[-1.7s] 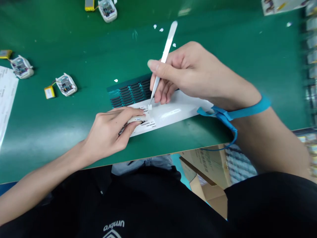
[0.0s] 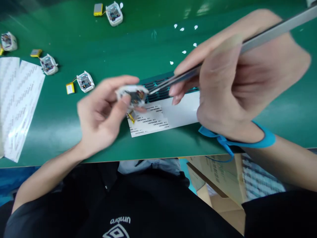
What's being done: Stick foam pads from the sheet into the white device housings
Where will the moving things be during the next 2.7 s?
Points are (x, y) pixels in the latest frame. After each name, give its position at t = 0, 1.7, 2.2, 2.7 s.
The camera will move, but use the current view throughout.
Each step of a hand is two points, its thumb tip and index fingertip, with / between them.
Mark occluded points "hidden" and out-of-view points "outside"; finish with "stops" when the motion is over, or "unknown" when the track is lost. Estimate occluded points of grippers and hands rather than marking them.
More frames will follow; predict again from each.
white device housing with yellow battery: (132, 96) (112, 77) (117, 89) (121, 84)
metal tweezers: hidden hidden (171, 127) (183, 120)
left hand: (138, 91)/(142, 84) (121, 83)/(105, 88) (126, 92)/(106, 98) (132, 85)/(115, 91)

